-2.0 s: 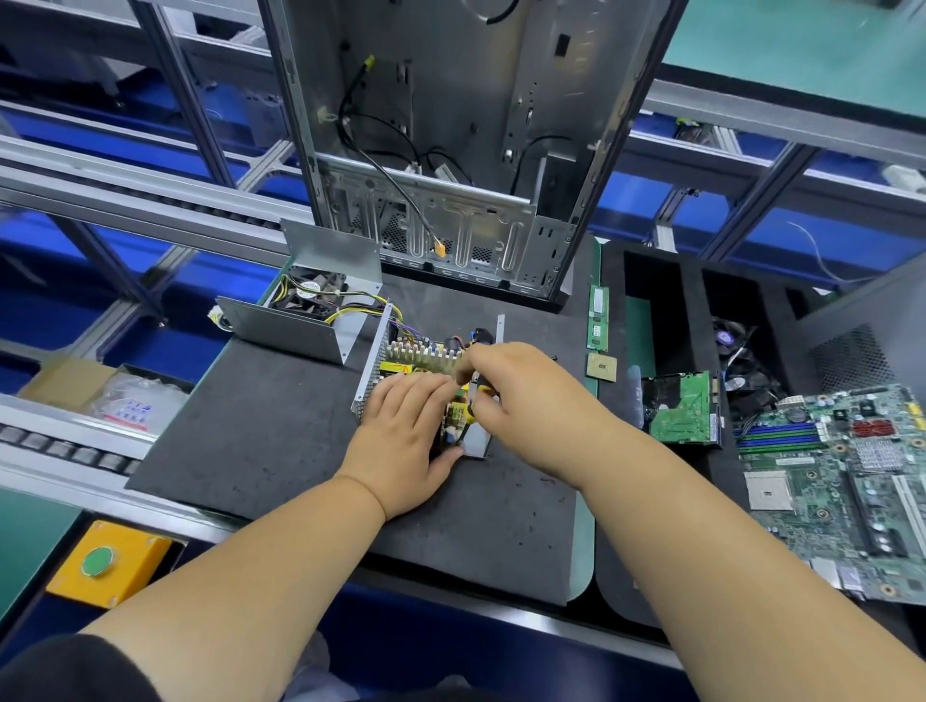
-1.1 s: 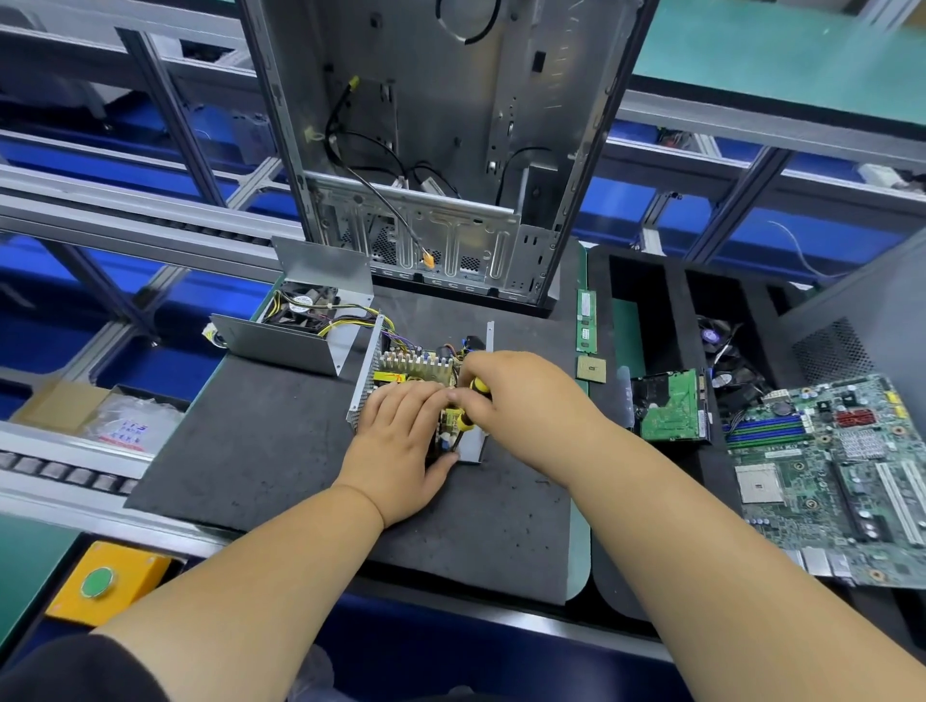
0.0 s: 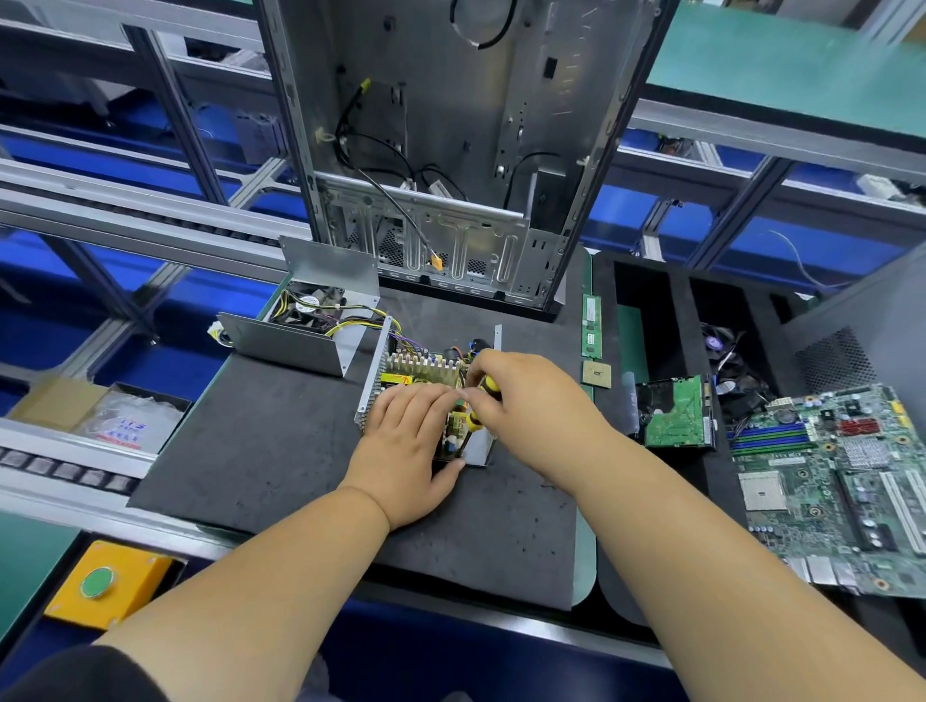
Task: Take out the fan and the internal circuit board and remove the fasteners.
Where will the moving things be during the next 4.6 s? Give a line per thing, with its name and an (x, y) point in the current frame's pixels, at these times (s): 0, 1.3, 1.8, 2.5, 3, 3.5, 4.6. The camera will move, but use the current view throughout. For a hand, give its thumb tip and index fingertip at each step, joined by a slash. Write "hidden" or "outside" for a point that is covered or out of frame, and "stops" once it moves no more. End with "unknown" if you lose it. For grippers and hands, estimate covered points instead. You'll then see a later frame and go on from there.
left hand: (460, 458)/(450, 393) (459, 468)/(456, 428) (457, 467)/(453, 432) stops
right hand: (461, 381)/(472, 378) (472, 387)/(489, 382) (475, 387)/(489, 371) (466, 379)/(497, 378) (460, 387)/(486, 392) (459, 384)/(489, 383) (484, 404)/(483, 391)

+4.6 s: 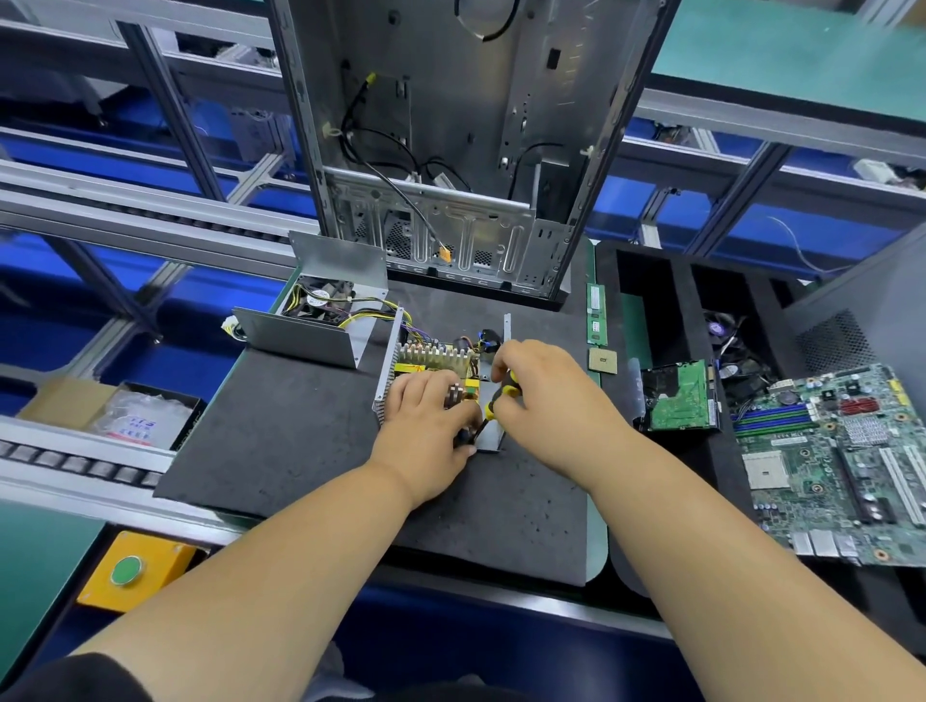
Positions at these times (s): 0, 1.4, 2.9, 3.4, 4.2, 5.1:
yellow and black screwdriver: (498, 400) (502, 401) (500, 400) (533, 368) (694, 322) (586, 332)
left hand: (469, 448)/(468, 423) (473, 434)/(480, 404) (471, 446)/(456, 376) (486, 427)/(469, 375) (557, 331)/(578, 304) (483, 288)/(504, 280)
right hand: (499, 389)/(497, 376) (493, 389)/(501, 378) (494, 389)/(498, 381) (542, 345)/(547, 346) (693, 284)/(680, 283) (572, 336)/(578, 339)

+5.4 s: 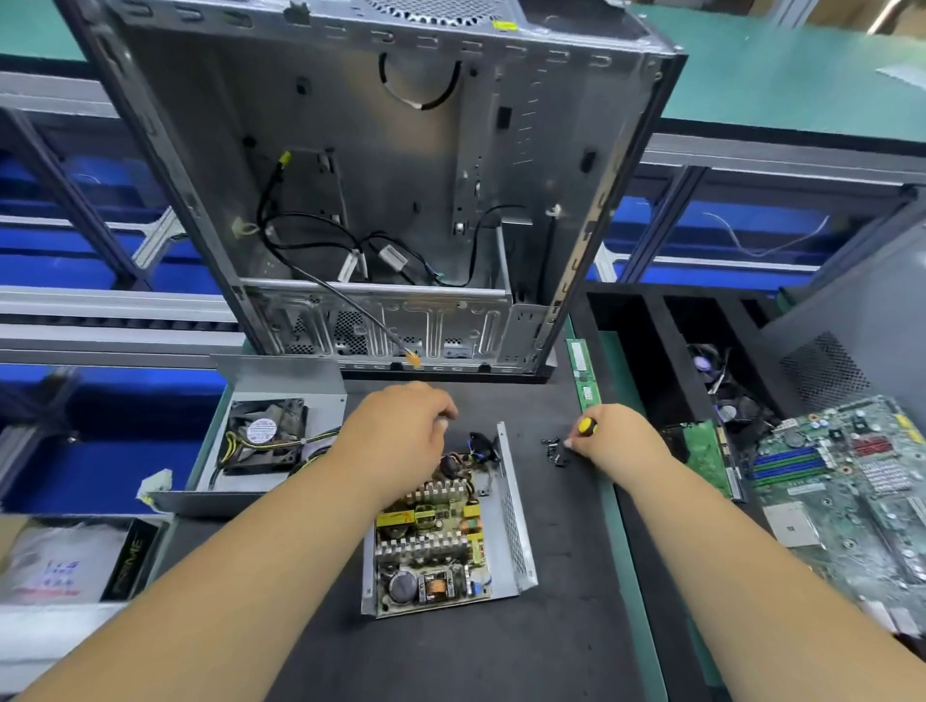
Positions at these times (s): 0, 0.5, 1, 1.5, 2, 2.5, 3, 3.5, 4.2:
yellow and black screwdriver: (580, 431) (587, 374) (569, 361) (487, 403) (488, 409) (486, 410) (484, 415) stops
left hand: (441, 411)/(457, 406) (466, 439)/(461, 421) (476, 457)/(491, 451) (464, 470)/(484, 452) (454, 474)/(474, 451) (449, 473)/(471, 453) (471, 458)/(451, 445) (459, 448)/(437, 454) (453, 448)/(432, 466)
right hand: (565, 441)/(576, 445) (576, 373)/(569, 380) (558, 329)/(552, 333) (482, 375)/(486, 382) (483, 378)/(493, 390) (482, 387)/(481, 381) (467, 388)/(485, 391) (469, 396)/(472, 392) (486, 388)/(486, 388)

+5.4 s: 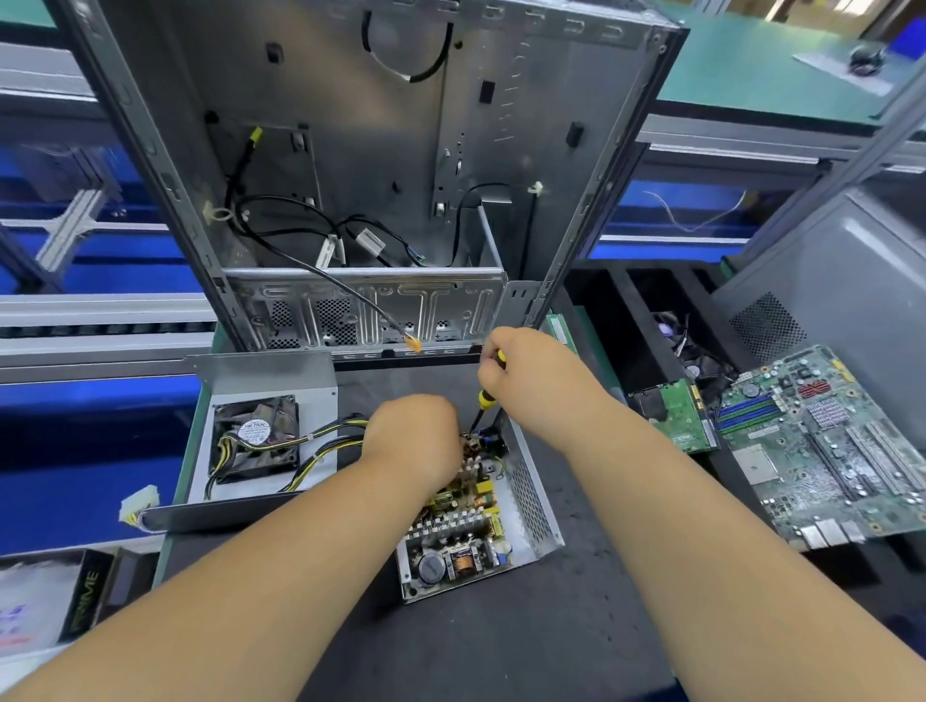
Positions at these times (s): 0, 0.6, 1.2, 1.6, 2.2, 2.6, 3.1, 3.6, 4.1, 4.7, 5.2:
left hand: (438, 428)/(436, 442) (447, 434)/(447, 437) (459, 428)/(457, 431) (460, 432)/(455, 426) (463, 434)/(463, 429) stops
right hand: (489, 357)/(489, 366) (482, 355)/(493, 354) (492, 364)/(490, 366) (477, 358)/(483, 353) (482, 355)/(483, 352) (464, 356)/(491, 369) (472, 351)/(495, 353) (474, 359)/(489, 360) (489, 367)/(487, 357) (484, 361)/(480, 357) (477, 360)/(477, 350)

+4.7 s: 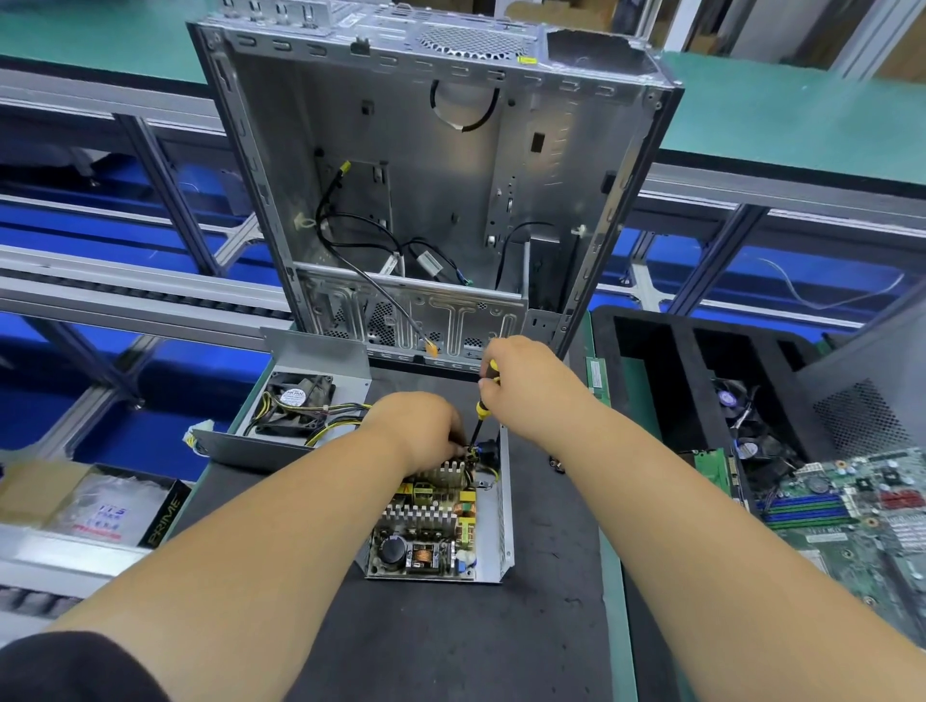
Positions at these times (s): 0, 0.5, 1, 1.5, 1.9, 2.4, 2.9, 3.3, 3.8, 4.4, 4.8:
right hand: (484, 375)/(485, 372) (476, 372)/(481, 363) (468, 369)/(480, 365) (463, 369)/(482, 374) (467, 367)/(497, 378) (464, 370)/(495, 380) (469, 369)/(502, 378) (477, 380)/(489, 374) (488, 385)/(489, 375) (495, 386)/(495, 380) (497, 391)/(497, 384)

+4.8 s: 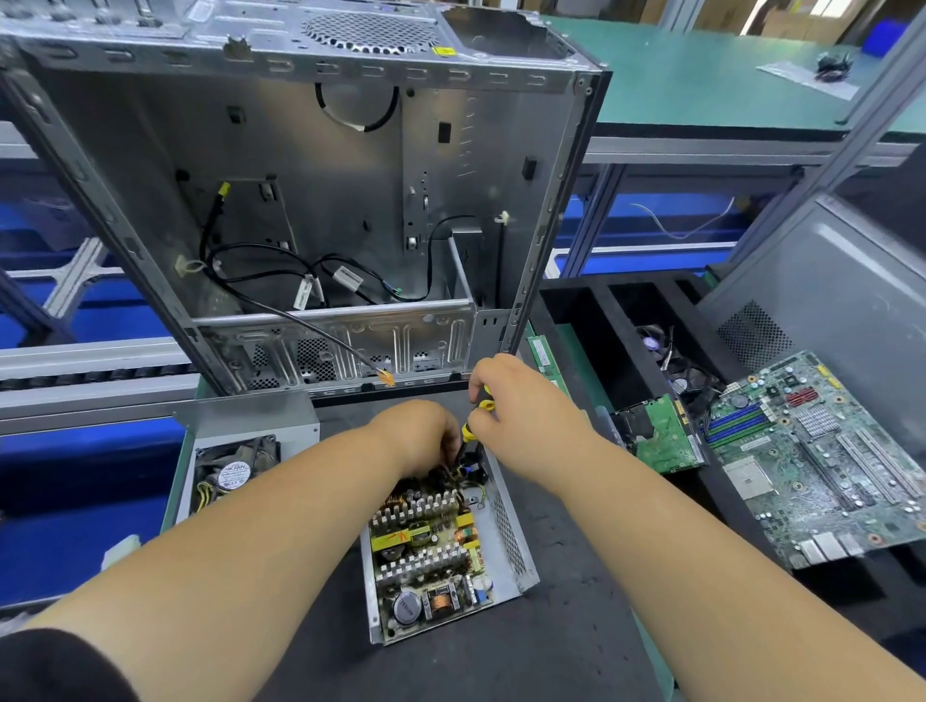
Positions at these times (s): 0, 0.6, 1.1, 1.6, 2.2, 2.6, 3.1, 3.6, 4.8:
yellow and black screwdriver: (472, 427) (493, 403) (580, 416) (609, 430) (587, 415) (504, 495) (474, 635) (423, 674) (374, 696)
left hand: (431, 448)/(444, 458) (446, 452)/(447, 450) (509, 419)/(516, 416) (526, 429)/(521, 427) (505, 429)/(512, 438) (405, 503)/(416, 506) (366, 653)/(359, 588) (395, 638)/(367, 583) (389, 639)/(366, 592)
right hand: (473, 407)/(472, 401) (508, 386)/(504, 380) (615, 423)/(604, 427) (640, 447)/(634, 446) (613, 423)/(608, 427) (532, 482)/(528, 488) (504, 587)/(501, 627) (422, 648)/(427, 645) (346, 696)/(374, 671)

